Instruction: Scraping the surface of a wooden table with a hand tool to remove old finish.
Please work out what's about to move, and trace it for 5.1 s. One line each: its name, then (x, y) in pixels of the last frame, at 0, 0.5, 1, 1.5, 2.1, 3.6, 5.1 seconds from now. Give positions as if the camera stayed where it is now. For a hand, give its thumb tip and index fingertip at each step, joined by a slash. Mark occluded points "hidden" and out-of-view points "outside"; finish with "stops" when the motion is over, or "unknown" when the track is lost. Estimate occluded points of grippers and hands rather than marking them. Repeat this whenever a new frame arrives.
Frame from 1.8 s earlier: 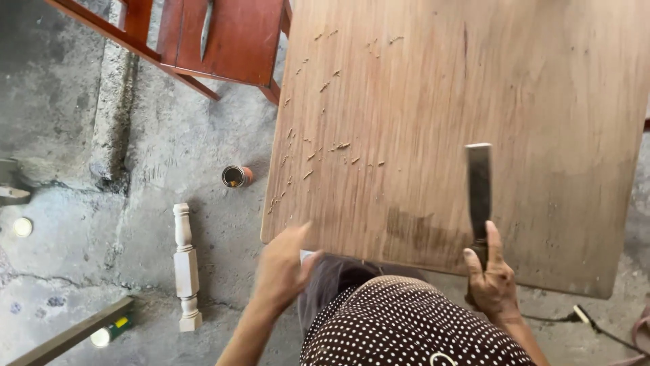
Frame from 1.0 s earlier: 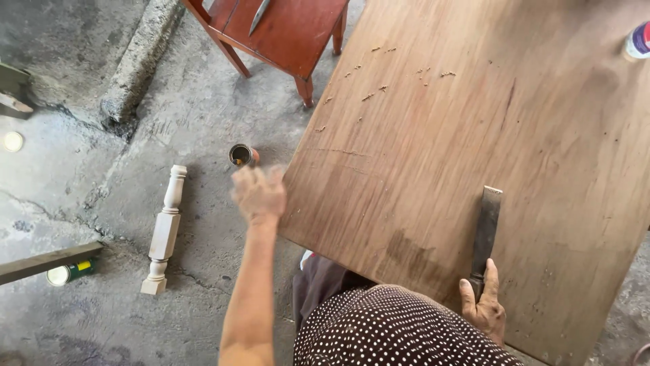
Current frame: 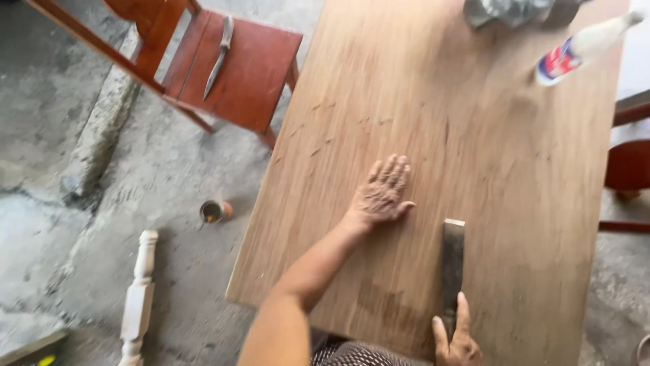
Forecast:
long dark metal scraper with handle: (452, 285) (456, 283) (456, 287) (453, 286) (461, 289) hidden (439, 365)
left hand: (410, 200)/(402, 161) (294, 135)/(265, 130) (344, 204)/(322, 166) (423, 163)/(400, 122) (239, 250)/(208, 243) outside (249, 282)/(256, 278)

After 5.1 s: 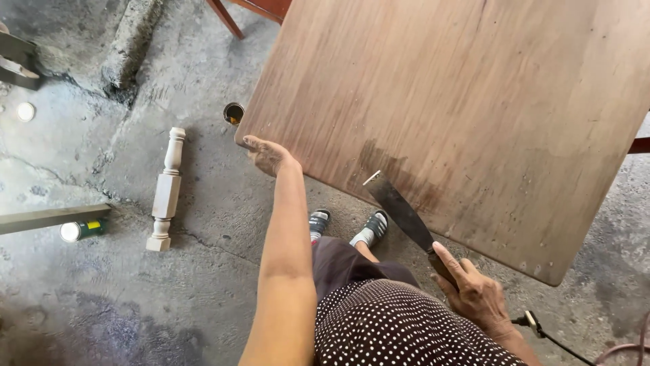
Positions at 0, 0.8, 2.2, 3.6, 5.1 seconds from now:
long dark metal scraper with handle: (416, 230) (394, 207) (385, 207) (377, 197) (358, 190)
left hand: (243, 137)/(253, 147) (243, 138)/(255, 146) (238, 135)/(251, 146) (219, 113)/(230, 122) (218, 114)/(229, 125)
right hand: (435, 278)/(439, 242) (414, 253)/(414, 218) (418, 245)/(406, 209) (411, 235)/(401, 202) (395, 229)/(384, 196)

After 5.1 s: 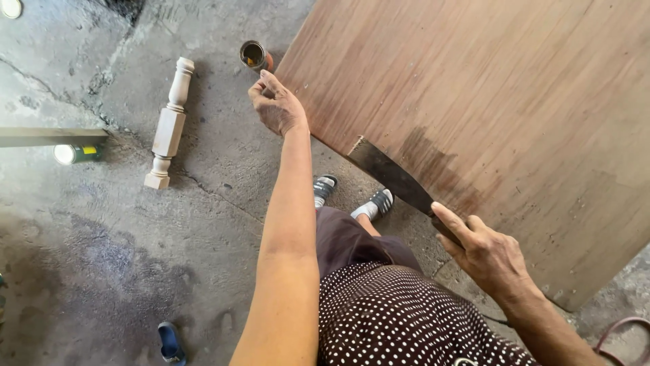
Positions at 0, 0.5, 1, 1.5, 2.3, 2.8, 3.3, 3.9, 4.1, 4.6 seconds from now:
long dark metal scraper with handle: (410, 192) (413, 193) (414, 192) (414, 192) (419, 190) (447, 226) (417, 208) (412, 201) (420, 206) (406, 196)
right hand: (444, 244)/(440, 206) (443, 242)/(438, 203) (443, 240)/(438, 200) (444, 243)/(440, 201) (442, 239)/(442, 203) (473, 275)/(475, 239) (444, 255)/(445, 221) (441, 249)/(442, 215) (443, 250)/(443, 216) (431, 240)/(430, 205)

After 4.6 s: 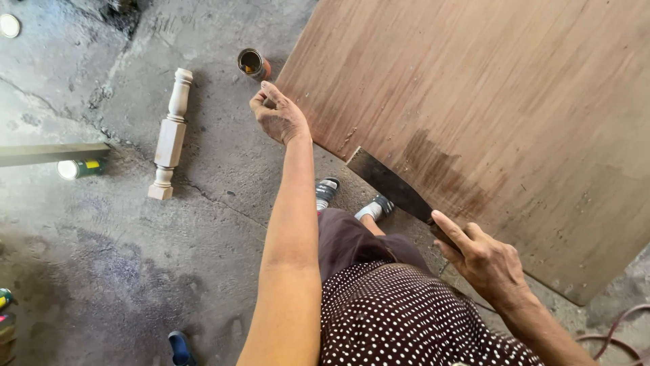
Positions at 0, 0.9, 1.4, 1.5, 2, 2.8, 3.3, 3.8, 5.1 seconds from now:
long dark metal scraper with handle: (409, 201) (459, 208) (452, 187) (462, 193) (527, 189) (541, 207) (519, 142) (525, 115) (524, 115)
left hand: (265, 80)/(273, 93) (274, 84)/(280, 96) (274, 86)/(279, 98) (274, 86)/(279, 99) (278, 88)/(268, 100) (395, 116)/(346, 84) (257, 170)/(247, 177) (339, 132)/(321, 150) (334, 137)/(320, 156)
right hand: (437, 246)/(435, 211) (478, 256)/(487, 218) (473, 243)/(487, 205) (476, 244)/(491, 206) (511, 245)/(542, 221) (542, 252)/(547, 224) (529, 197)/(546, 160) (553, 166)/(557, 127) (556, 161)/(555, 124)

